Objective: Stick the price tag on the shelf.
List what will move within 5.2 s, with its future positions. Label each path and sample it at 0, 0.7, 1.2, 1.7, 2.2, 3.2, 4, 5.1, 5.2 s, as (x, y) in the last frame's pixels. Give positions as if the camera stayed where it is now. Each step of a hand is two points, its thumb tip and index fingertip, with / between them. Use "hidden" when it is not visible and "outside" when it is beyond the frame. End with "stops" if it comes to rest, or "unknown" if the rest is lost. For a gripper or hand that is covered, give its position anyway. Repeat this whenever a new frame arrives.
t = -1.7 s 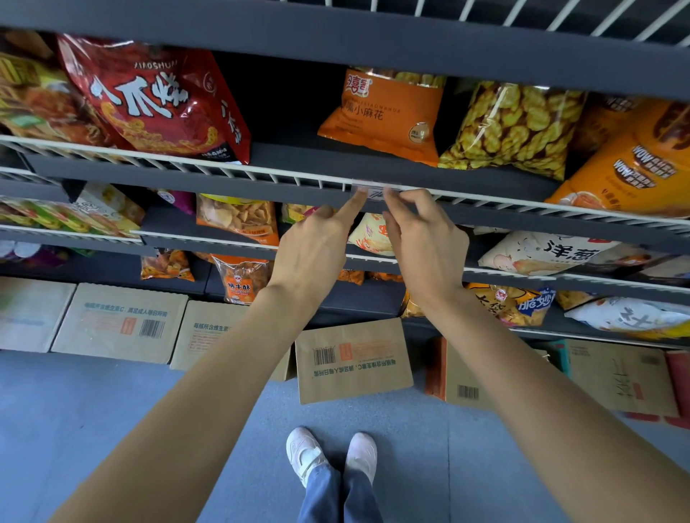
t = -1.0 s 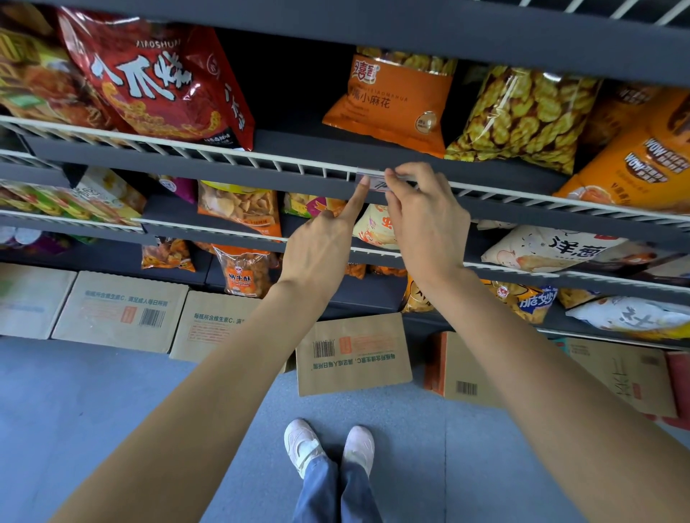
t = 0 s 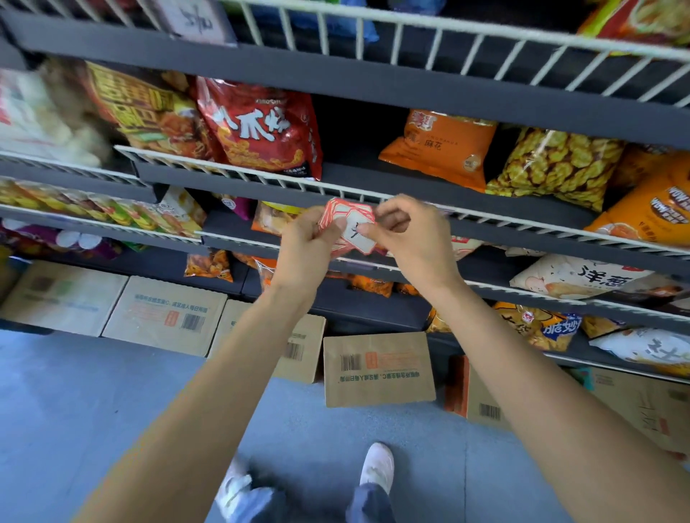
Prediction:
stack of red-bordered price tags: (341, 221) outside outside outside outside outside outside stops
handwritten 4-yuan price tag: (359, 232) (11, 209) outside outside outside outside outside stops
left hand: (342, 216)/(353, 216) outside outside outside outside outside outside outside outside
right hand: (358, 224)/(369, 218) outside outside outside outside outside outside outside outside

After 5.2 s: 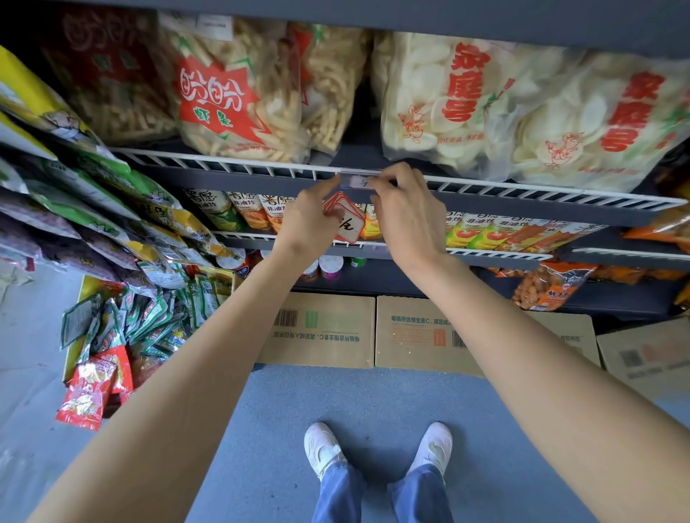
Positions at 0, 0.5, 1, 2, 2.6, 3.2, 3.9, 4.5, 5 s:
stack of red-bordered price tags: (345, 217) (344, 218) (363, 250) (371, 259) (378, 264) (371, 267) (365, 278) stops
handwritten 8-yuan price tag: hidden (350, 224) (370, 251) (389, 245) (386, 248) (387, 246) (375, 247) (377, 251) (378, 252)
left hand: (334, 206)/(336, 167) (337, 214)/(348, 215) (357, 247)/(368, 240) (363, 257)/(369, 246) (371, 262)/(378, 255) (364, 266)/(361, 248) stops
right hand: (385, 205)/(378, 186) (367, 203)/(368, 195) (377, 254)/(384, 256) (396, 246)/(396, 247) (394, 249)/(395, 247) (397, 245)/(397, 244) (390, 252)/(385, 249) (402, 261)/(390, 252) (393, 250)/(384, 243)

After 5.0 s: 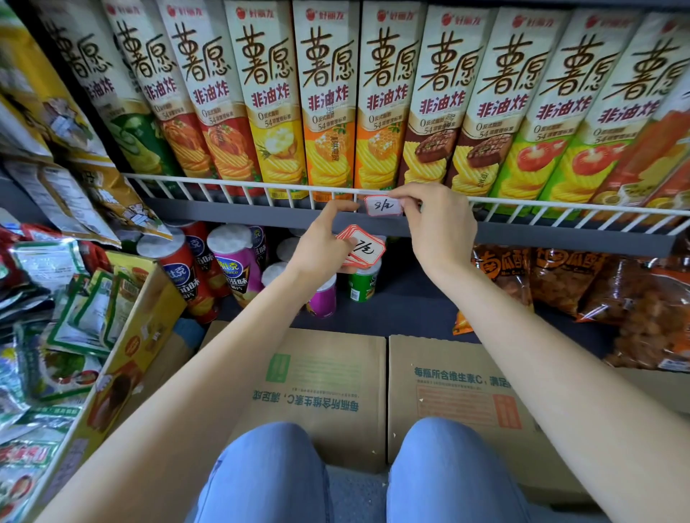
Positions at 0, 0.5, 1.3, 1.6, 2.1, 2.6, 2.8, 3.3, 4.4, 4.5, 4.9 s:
stack of red-bordered price tags: (361, 248) (361, 248) (358, 213) (401, 158) outside hidden outside outside outside outside outside
handwritten 7-yuan price tag: hidden hidden (363, 210) (413, 152) outside hidden outside outside outside outside outside
left hand: (352, 234)/(357, 206) (352, 232)/(356, 204) (345, 204)/(353, 198) (389, 146)/(398, 144) outside unknown
right hand: (409, 190)/(393, 183) (403, 205)/(393, 191) (411, 242)/(392, 194) (424, 146)/(427, 153) outside unknown

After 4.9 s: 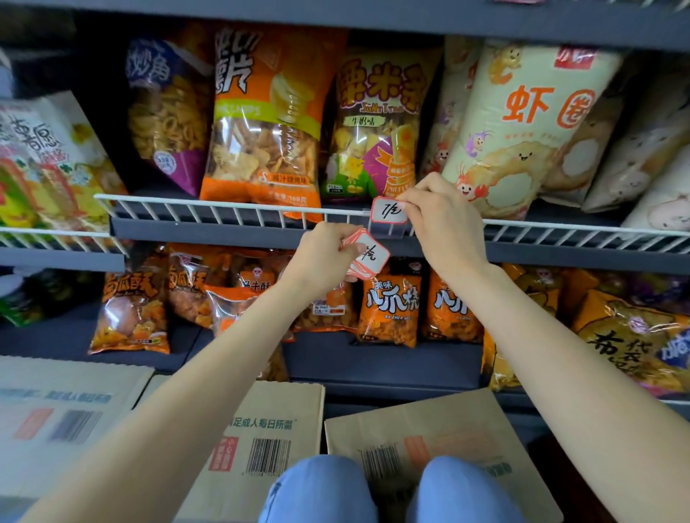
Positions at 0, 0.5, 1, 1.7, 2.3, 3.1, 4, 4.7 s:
stack of red-bordered price tags: (365, 254) (364, 251) (365, 252) (367, 248) (352, 224) outside hidden outside
handwritten 7-yuan price tag: (389, 210) (388, 220) (387, 226) (385, 227) (387, 218) hidden hidden hidden
handwritten 4-yuan price tag: hidden hidden hidden hidden (357, 219) outside hidden outside
left hand: (360, 237)/(369, 226) (359, 237)/(366, 241) (360, 239)/(368, 233) (362, 234)/(369, 231) (345, 211)/(350, 210) outside unknown
right hand: (404, 199)/(400, 189) (401, 210)/(399, 204) (414, 235)/(402, 216) (407, 232)/(402, 221) (396, 227)/(395, 215) (619, 11)/outside unknown

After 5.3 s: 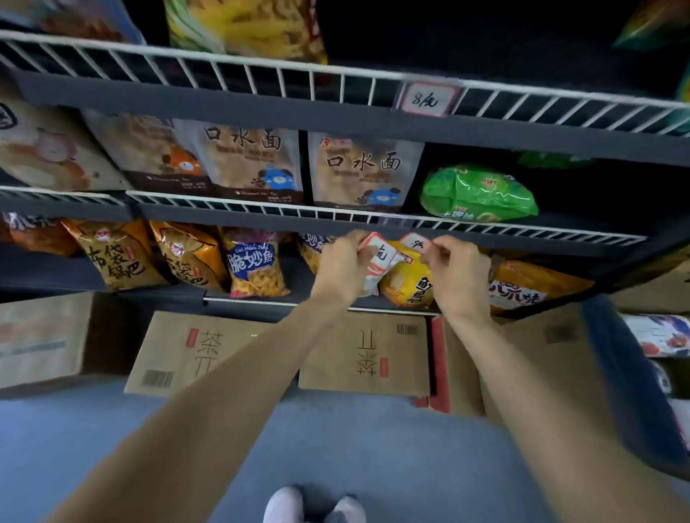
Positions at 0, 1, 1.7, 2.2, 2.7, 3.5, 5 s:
stack of red-bordered price tags: (376, 253) (385, 256) (374, 253) (370, 259) (362, 250) (344, 245) hidden
handwritten 4-yuan price tag: (416, 244) (401, 219) (393, 222) (392, 223) (389, 224) (388, 222) hidden
left hand: (370, 247)/(368, 236) (383, 252)/(376, 221) (374, 245)/(379, 217) (369, 250)/(379, 222) (361, 242)/(354, 213) (338, 238)/(341, 234) unknown
right hand: (432, 241)/(425, 248) (416, 219)/(415, 211) (411, 231)/(409, 226) (420, 241)/(410, 229) (411, 247)/(408, 228) (404, 258)/(399, 221) unknown

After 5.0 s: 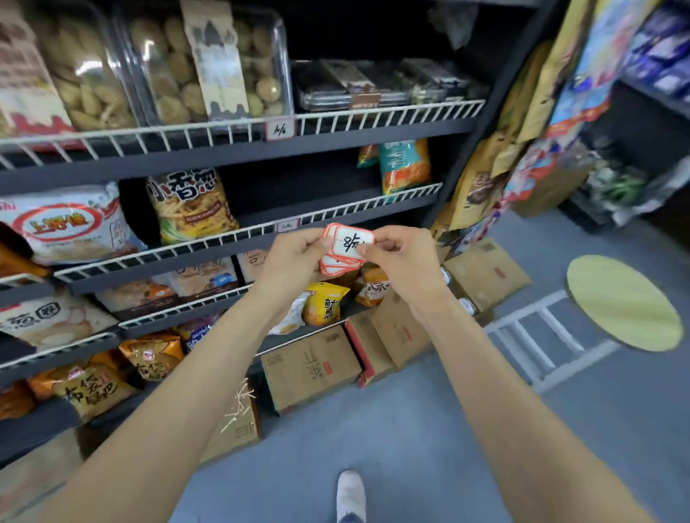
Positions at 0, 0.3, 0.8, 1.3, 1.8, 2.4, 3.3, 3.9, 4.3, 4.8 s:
stack of red-bordered price tags: (342, 251) (532, 258) hidden hidden hidden hidden hidden hidden hidden hidden
handwritten 8-yuan price tag: (351, 242) (559, 251) hidden hidden hidden hidden hidden hidden hidden hidden
left hand: (331, 236)/(348, 234) (524, 224)/(559, 236) unknown
right hand: (357, 248)/(356, 246) (561, 262)/(561, 259) unknown

